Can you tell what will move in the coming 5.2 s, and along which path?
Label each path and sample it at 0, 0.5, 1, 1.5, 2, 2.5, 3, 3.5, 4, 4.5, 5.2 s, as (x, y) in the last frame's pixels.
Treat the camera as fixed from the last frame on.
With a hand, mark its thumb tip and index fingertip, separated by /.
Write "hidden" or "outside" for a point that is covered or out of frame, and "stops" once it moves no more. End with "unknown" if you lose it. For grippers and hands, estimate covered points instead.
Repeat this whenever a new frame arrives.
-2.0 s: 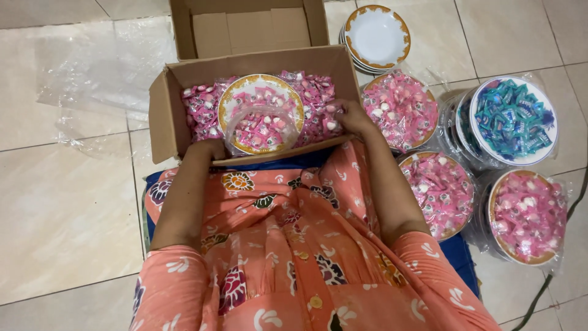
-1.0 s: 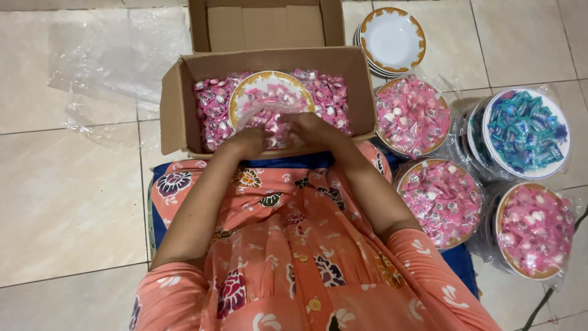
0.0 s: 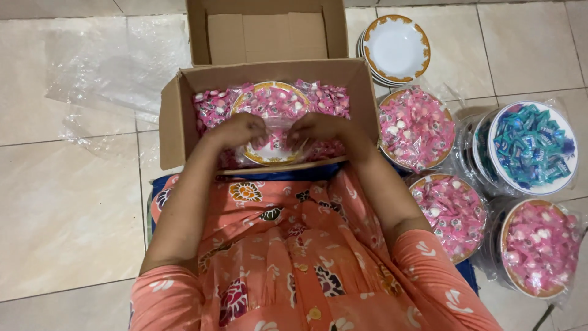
handful of pink wrapped candies: hidden hidden hidden (343, 121) (293, 144) hidden hidden hidden hidden hidden hidden
handful of pink wrapped candies: hidden hidden hidden hidden hidden hidden hidden (338, 122) (345, 117) (289, 140) hidden
left hand: (265, 132)/(267, 139) (228, 159)/(222, 151) (221, 155)/(219, 144) (222, 147)/(224, 140) (269, 156)/(267, 150) (231, 121)/(230, 118) (230, 164)/(226, 156) (223, 160)/(217, 152) (216, 144)/(218, 135) (268, 149)/(275, 137) (232, 172)/(230, 161)
right hand: (293, 137)/(290, 142) (326, 144)/(321, 111) (334, 140)/(332, 135) (336, 123)/(337, 117) (290, 150)/(291, 147) (321, 111)/(313, 106) (327, 156)/(327, 147) (331, 123)/(332, 120) (334, 117)/(336, 115) (290, 144)/(283, 134) (329, 161)/(323, 156)

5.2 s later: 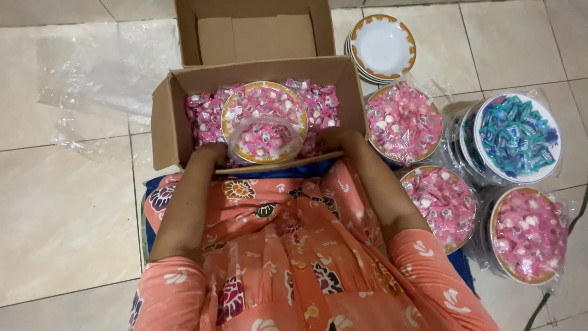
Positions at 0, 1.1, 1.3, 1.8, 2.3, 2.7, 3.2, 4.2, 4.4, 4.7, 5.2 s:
handful of pink wrapped candies: hidden hidden hidden hidden (332, 130) (336, 123) (283, 137) hidden hidden hidden hidden
handful of pink wrapped candies: hidden hidden hidden hidden hidden hidden hidden hidden hidden (221, 146) (209, 130)
left hand: (227, 167)/(225, 156) (253, 142)/(252, 137) (256, 145)/(262, 136) (228, 171)/(221, 163) (218, 165)/(215, 155) (218, 161)/(220, 153) (258, 147)/(261, 134) (224, 167)/(223, 155) (223, 168)/(221, 157) (215, 160)/(226, 148) (215, 144)/(221, 115)
right hand: (323, 154)/(317, 149) (282, 140)/(276, 129) (282, 137)/(272, 131) (317, 159)/(312, 149) (334, 138)/(323, 123) (332, 130)/(331, 120) (279, 145)/(279, 134) (322, 159)/(324, 150) (327, 150)/(329, 142) (322, 148)/(323, 143) (340, 135)/(326, 135)

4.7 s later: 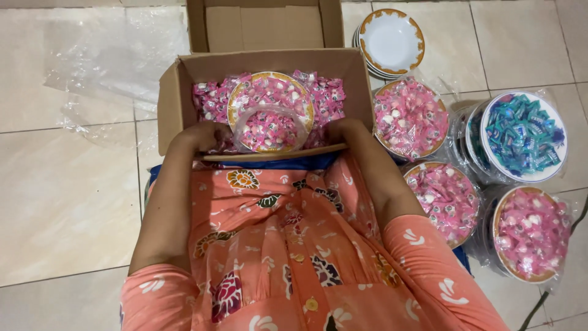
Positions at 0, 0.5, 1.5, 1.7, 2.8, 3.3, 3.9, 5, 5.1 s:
handful of pink wrapped candies: (223, 138) (213, 121) (266, 127) hidden hidden hidden hidden hidden hidden
left hand: (218, 152)/(229, 141) (218, 135)/(225, 106) (276, 140)/(268, 130) (276, 136)/(268, 122) (221, 105)/(219, 101) (221, 158)/(218, 151) (223, 142)/(230, 134) (218, 128)/(216, 127) (225, 154)/(221, 146)
right hand: (325, 143)/(325, 139) (343, 131)/(329, 130) (270, 150)/(269, 129) (271, 134)/(271, 127) (316, 96)/(310, 95) (329, 147)/(330, 139) (336, 125)/(328, 108) (320, 111)/(315, 106) (318, 138)/(308, 125)

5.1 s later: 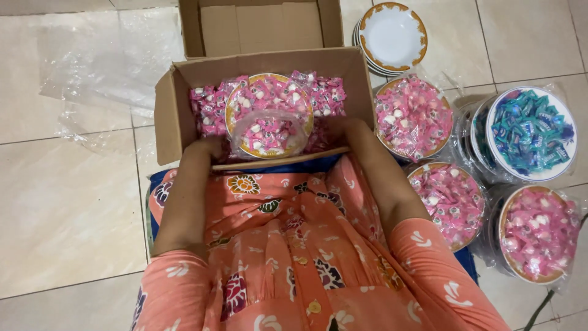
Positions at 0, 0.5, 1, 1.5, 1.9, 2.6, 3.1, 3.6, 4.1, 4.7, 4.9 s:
handful of pink wrapped candies: hidden hidden (215, 138) (234, 132) (271, 134) hidden hidden hidden hidden hidden hidden
handful of pink wrapped candies: hidden hidden (339, 116) (337, 115) (285, 131) hidden hidden hidden hidden hidden hidden
handful of pink wrapped candies: hidden hidden hidden hidden hidden hidden (334, 124) (295, 123) (285, 126) hidden hidden
left hand: (224, 159)/(220, 150) (223, 166)/(221, 154) (221, 149)/(222, 141) (240, 143)/(242, 131) (273, 147)/(276, 129) (231, 169)/(226, 158) (224, 162)/(222, 154) (231, 146)/(228, 145) (269, 141)/(259, 113) (239, 168)/(227, 154) (229, 164)/(227, 153)
right hand: (317, 140)/(308, 127) (328, 135)/(323, 129) (329, 115)/(328, 111) (332, 115)/(327, 105) (285, 133)/(278, 118) (316, 150)/(318, 145) (333, 136)/(329, 135) (291, 132)/(290, 126) (293, 124)/(281, 115) (320, 153)/(317, 144) (317, 148)/(314, 142)

